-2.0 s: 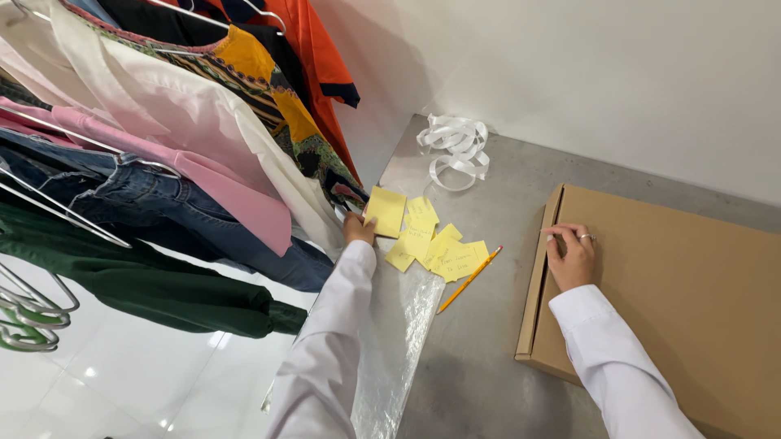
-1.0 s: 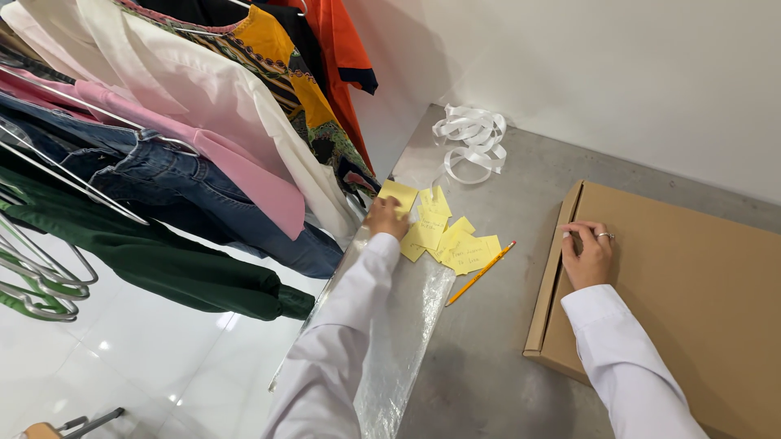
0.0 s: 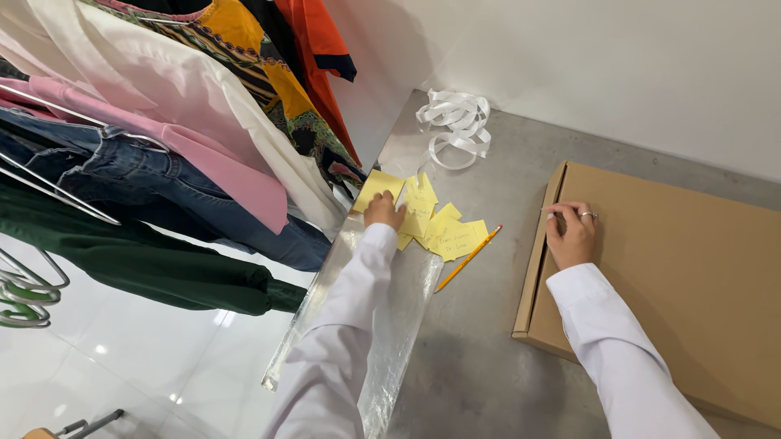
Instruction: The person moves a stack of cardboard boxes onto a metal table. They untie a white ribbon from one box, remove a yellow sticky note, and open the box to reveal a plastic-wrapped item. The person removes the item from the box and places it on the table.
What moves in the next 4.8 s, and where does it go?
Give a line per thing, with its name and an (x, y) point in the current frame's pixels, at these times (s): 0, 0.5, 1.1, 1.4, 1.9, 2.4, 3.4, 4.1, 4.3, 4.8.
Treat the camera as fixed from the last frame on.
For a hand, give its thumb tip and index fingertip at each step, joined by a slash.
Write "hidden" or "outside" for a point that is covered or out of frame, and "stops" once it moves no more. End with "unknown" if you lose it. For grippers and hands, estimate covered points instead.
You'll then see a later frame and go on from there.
bunch of written yellow sticky notes: (438, 227) (442, 225) (436, 221) (440, 219) (454, 226) (454, 226) (454, 226) (453, 224) (457, 227) (430, 199)
left hand: (408, 207)/(392, 201) (422, 218)/(398, 206) (412, 204)/(400, 192) (424, 201)/(415, 186) (433, 187)/(413, 179) (437, 174)/(422, 183) (431, 174)/(410, 158) (447, 218)/(420, 201) (456, 234)/(425, 206) (420, 195)/(404, 188)

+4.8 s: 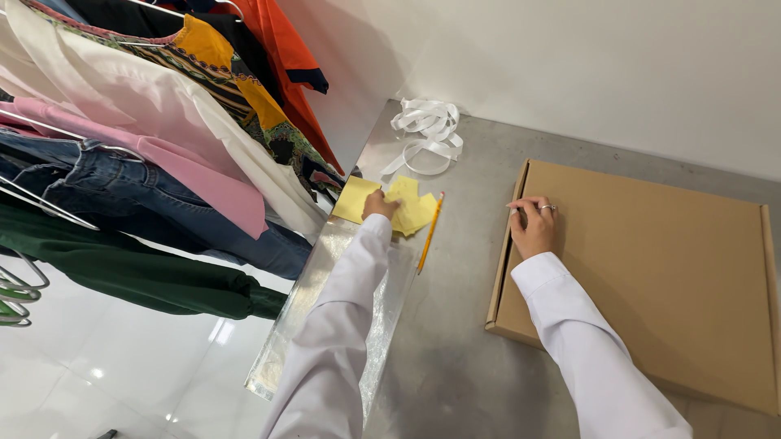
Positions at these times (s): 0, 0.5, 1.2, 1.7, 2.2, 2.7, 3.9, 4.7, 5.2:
orange pencil: (431, 232) (431, 232) (433, 216) (409, 225) (391, 231) stops
flat brown cardboard box: (637, 278) (637, 278) (637, 278) (637, 278) (637, 278) (637, 278) (637, 278) (646, 326) (658, 284)
left hand: (401, 202)/(386, 196) (415, 214)/(401, 200) (439, 219)/(434, 220) (403, 213)/(403, 219) (379, 233)/(373, 235) (356, 247)/(353, 249) (421, 299)/(419, 298) (464, 284)/(460, 282) (543, 176)/(536, 168)
right hand: (514, 212)/(512, 209) (514, 212)/(511, 208) (514, 210)/(512, 207) (493, 222)/(487, 216) (429, 245)/(428, 242) (422, 246)/(424, 236) (637, 361)/(624, 361) (734, 390)/(726, 388) outside

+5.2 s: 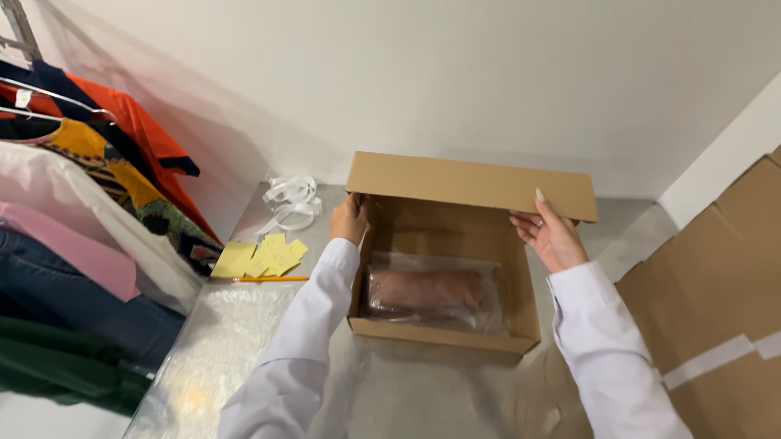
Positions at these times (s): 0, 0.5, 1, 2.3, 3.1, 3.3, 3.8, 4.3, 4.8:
flat brown cardboard box: (449, 256) (451, 237) (448, 227) (435, 233) stops
plastic-wrapped brown item: (430, 293) (430, 293) (430, 293) (430, 293) (430, 293) (430, 293) (419, 305) (423, 305) (430, 306)
left hand: (363, 203)/(359, 200) (365, 156)/(359, 165) (376, 183)/(369, 188) (369, 261)/(358, 255) (364, 290)/(364, 282) (376, 293)/(377, 288) (382, 301)/(359, 280) (387, 304)/(356, 291) (395, 301)/(374, 307)
right hand: (538, 196)/(525, 203) (551, 210)/(547, 208) (511, 194)/(533, 188) (501, 292)/(516, 279) (503, 304)/(502, 286) (498, 306)/(489, 298) (466, 312)/(488, 300) (462, 298)/(483, 308) (452, 299)/(470, 308)

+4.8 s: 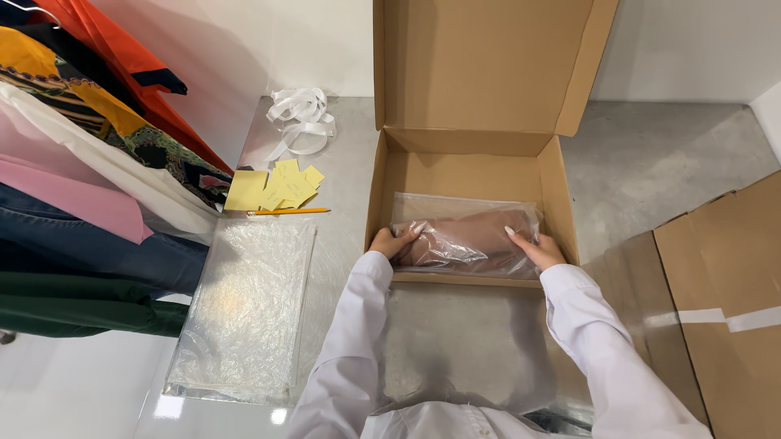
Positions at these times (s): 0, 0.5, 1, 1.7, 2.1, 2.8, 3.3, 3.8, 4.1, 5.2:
flat brown cardboard box: (473, 152) (473, 152) (473, 152) (473, 152) (473, 152) (473, 152) (473, 152) (473, 152) (480, 144) (480, 210)
plastic-wrapped brown item: (465, 237) (465, 233) (466, 232) (469, 220) (418, 291) (292, 364) (294, 355) stops
left hand: (426, 233)/(400, 237) (424, 238)/(403, 215) (425, 237)/(410, 213) (411, 219)/(393, 194) (347, 272)/(335, 251) (243, 322)/(233, 310) (264, 302)/(245, 288) (363, 186)/(352, 176) (402, 109)/(384, 121) (379, 199)/(384, 189)
right hand: (496, 233)/(514, 240) (494, 241)/(518, 234) (506, 237)/(527, 230) (528, 223)/(536, 213) (503, 277)/(510, 252) (380, 336)/(380, 318) (437, 284)/(431, 274) (560, 223)/(565, 207) (573, 216)/(572, 209) (604, 251)/(612, 215)

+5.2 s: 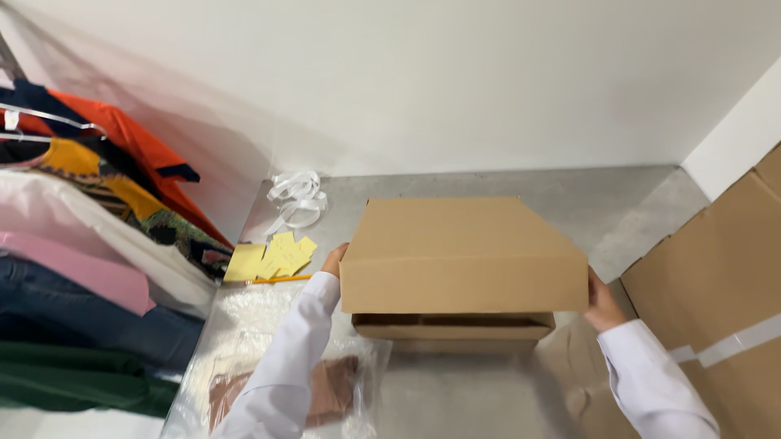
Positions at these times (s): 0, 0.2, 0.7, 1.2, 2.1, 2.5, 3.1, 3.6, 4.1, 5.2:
flat brown cardboard box: (454, 268) (453, 271) (450, 271) (460, 263) (461, 266) (460, 262) (458, 256) (461, 254) (485, 238) (594, 208)
left hand: (359, 263)/(364, 254) (343, 287)/(344, 257) (338, 319)/(337, 302) (378, 310)/(365, 298) (376, 315)/(367, 313) (371, 314)/(363, 309) (394, 332)/(387, 295) (394, 331)/(386, 290) (434, 304)/(428, 268) (537, 270)/(529, 239)
right hand: (563, 298)/(564, 265) (571, 338)/(584, 280) (555, 372)/(546, 347) (569, 352)/(556, 313) (549, 330)/(551, 319) (547, 330)/(553, 319) (480, 335)/(488, 293) (506, 338)/(532, 311) (572, 333)/(592, 319) (585, 287)/(605, 281)

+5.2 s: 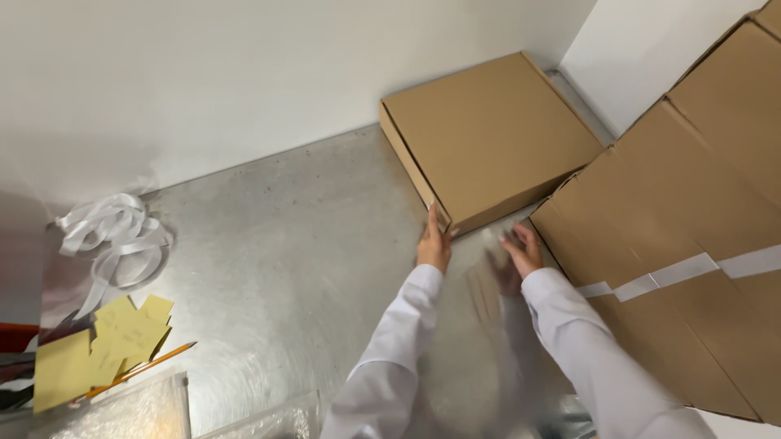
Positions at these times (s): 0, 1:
flat brown cardboard box: (488, 140) (534, 118)
left hand: (449, 233)/(433, 202) (504, 200)/(511, 174)
right hand: (499, 238)/(515, 223) (513, 221)/(511, 215)

